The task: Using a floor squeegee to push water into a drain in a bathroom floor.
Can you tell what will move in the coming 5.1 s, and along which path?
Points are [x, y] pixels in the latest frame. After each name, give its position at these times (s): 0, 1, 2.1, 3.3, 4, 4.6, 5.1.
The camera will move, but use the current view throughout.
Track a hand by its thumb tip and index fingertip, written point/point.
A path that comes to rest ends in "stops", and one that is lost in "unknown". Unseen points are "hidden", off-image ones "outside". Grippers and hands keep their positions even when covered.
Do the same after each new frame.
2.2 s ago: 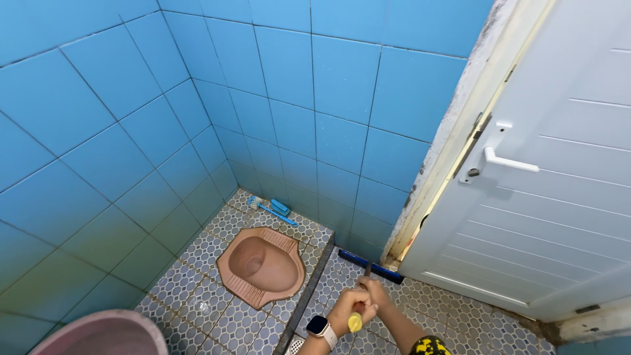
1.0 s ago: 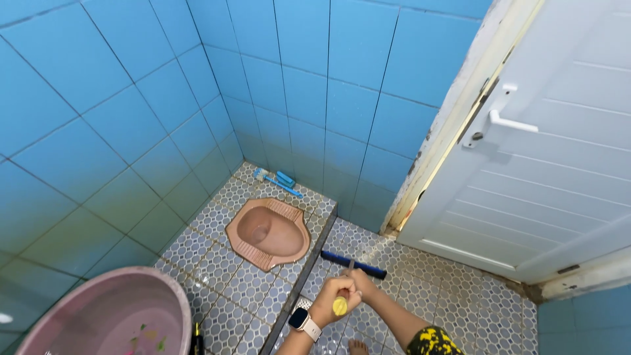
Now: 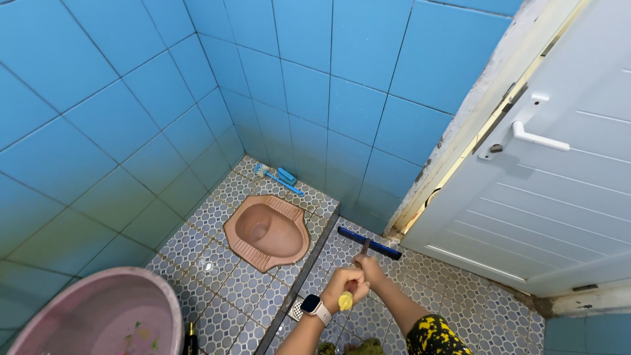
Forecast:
blue floor squeegee with long handle: [365, 249] [355, 309] [344, 272] [374, 249] [357, 279] [346, 325] [415, 289]
left hand: [368, 286]/[355, 290] [358, 343]/[346, 346] [348, 314]/[335, 320] [378, 286]/[365, 289] [356, 328]/[341, 330] outside [423, 343]/[408, 340]
right hand: [355, 267]/[353, 262] [338, 316]/[341, 310] [337, 287]/[334, 284] [363, 265]/[361, 259] [347, 295]/[345, 291] [337, 337]/[336, 328] [395, 303]/[395, 295]

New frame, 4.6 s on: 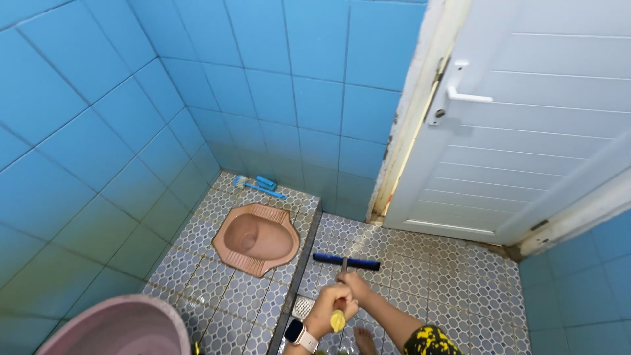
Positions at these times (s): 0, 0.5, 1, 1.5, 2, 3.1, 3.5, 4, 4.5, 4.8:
blue floor squeegee with long handle: [344, 267] [394, 225] [408, 205] [383, 242] [377, 245] [421, 214] [388, 235] [389, 240] [423, 202] [427, 202]
left hand: [357, 305]/[345, 309] [406, 252]/[394, 253] [414, 235]/[406, 231] [388, 277]/[375, 275] [382, 273]/[370, 272] [427, 246]/[415, 244] [397, 266]/[383, 264] [407, 265]/[393, 265] [442, 220]/[431, 220] [443, 222]/[430, 221]
right hand: [339, 288]/[337, 282] [382, 248]/[381, 243] [397, 232]/[395, 228] [372, 267]/[370, 263] [365, 268]/[364, 262] [409, 241]/[408, 238] [380, 263]/[380, 260] [381, 262]/[382, 259] [412, 226]/[410, 222] [414, 229]/[411, 225]

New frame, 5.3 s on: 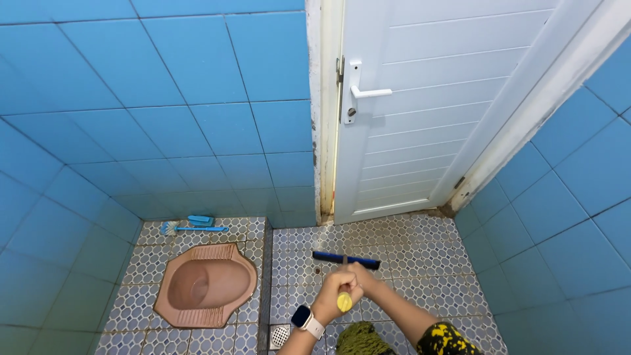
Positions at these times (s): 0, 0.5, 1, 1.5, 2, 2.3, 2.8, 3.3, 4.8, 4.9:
blue floor squeegee with long handle: [345, 262] [344, 262] [357, 211] [351, 232] [336, 272] [336, 274] [359, 223] [356, 222] [345, 244] [346, 240]
left hand: [360, 290]/[350, 294] [363, 279]/[353, 281] [376, 228]/[365, 231] [368, 262]/[357, 265] [352, 305]/[339, 309] [353, 298]/[341, 302] [383, 249]/[371, 252] [374, 253]/[365, 254] [365, 275]/[354, 277] [366, 272]/[354, 273]
right hand: [340, 284]/[340, 281] [339, 278]/[340, 274] [353, 234]/[351, 230] [348, 256]/[345, 252] [333, 295]/[334, 290] [333, 293]/[334, 289] [356, 247]/[356, 244] [354, 248]/[351, 246] [343, 268]/[340, 265] [344, 265]/[342, 262]

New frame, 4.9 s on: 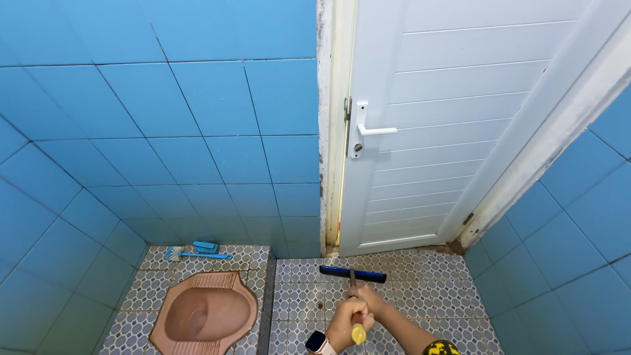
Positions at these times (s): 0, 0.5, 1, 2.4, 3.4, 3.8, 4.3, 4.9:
blue floor squeegee with long handle: [353, 279] [346, 298] outside [469, 254] [420, 271] [458, 240] [456, 250] [422, 285]
left hand: [372, 318]/[359, 319] [362, 345]/[351, 346] outside [471, 291]/[460, 287] [422, 302]/[411, 300] [458, 266]/[447, 262] [447, 283]/[438, 276] [414, 320]/[401, 313]
right hand: [349, 304]/[348, 300] [342, 325]/[340, 319] outside [446, 279]/[446, 274] [402, 290]/[402, 283] [439, 261]/[438, 257] [435, 271]/[435, 268] [401, 303]/[400, 297]

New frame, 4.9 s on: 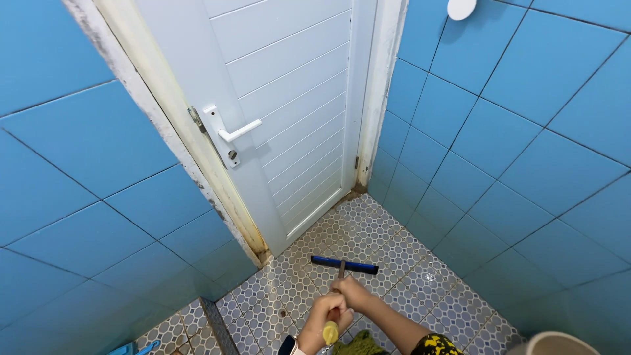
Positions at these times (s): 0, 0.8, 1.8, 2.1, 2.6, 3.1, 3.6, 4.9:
blue floor squeegee with long handle: [342, 271] [361, 212] [352, 261] [351, 269] [360, 235] [360, 257] [378, 307] [619, 285]
left hand: [351, 313]/[338, 317] [373, 235]/[364, 235] [369, 303]/[356, 306] [369, 305]/[358, 308] [379, 262]/[368, 264] [375, 293]/[363, 296] [400, 339]/[387, 339] outside
right hand: [337, 297]/[333, 292] [354, 235]/[352, 233] [348, 287]/[344, 281] [346, 292]/[343, 289] [354, 259]/[353, 255] [354, 283]/[351, 277] [365, 322]/[366, 318] [599, 276]/[604, 272]

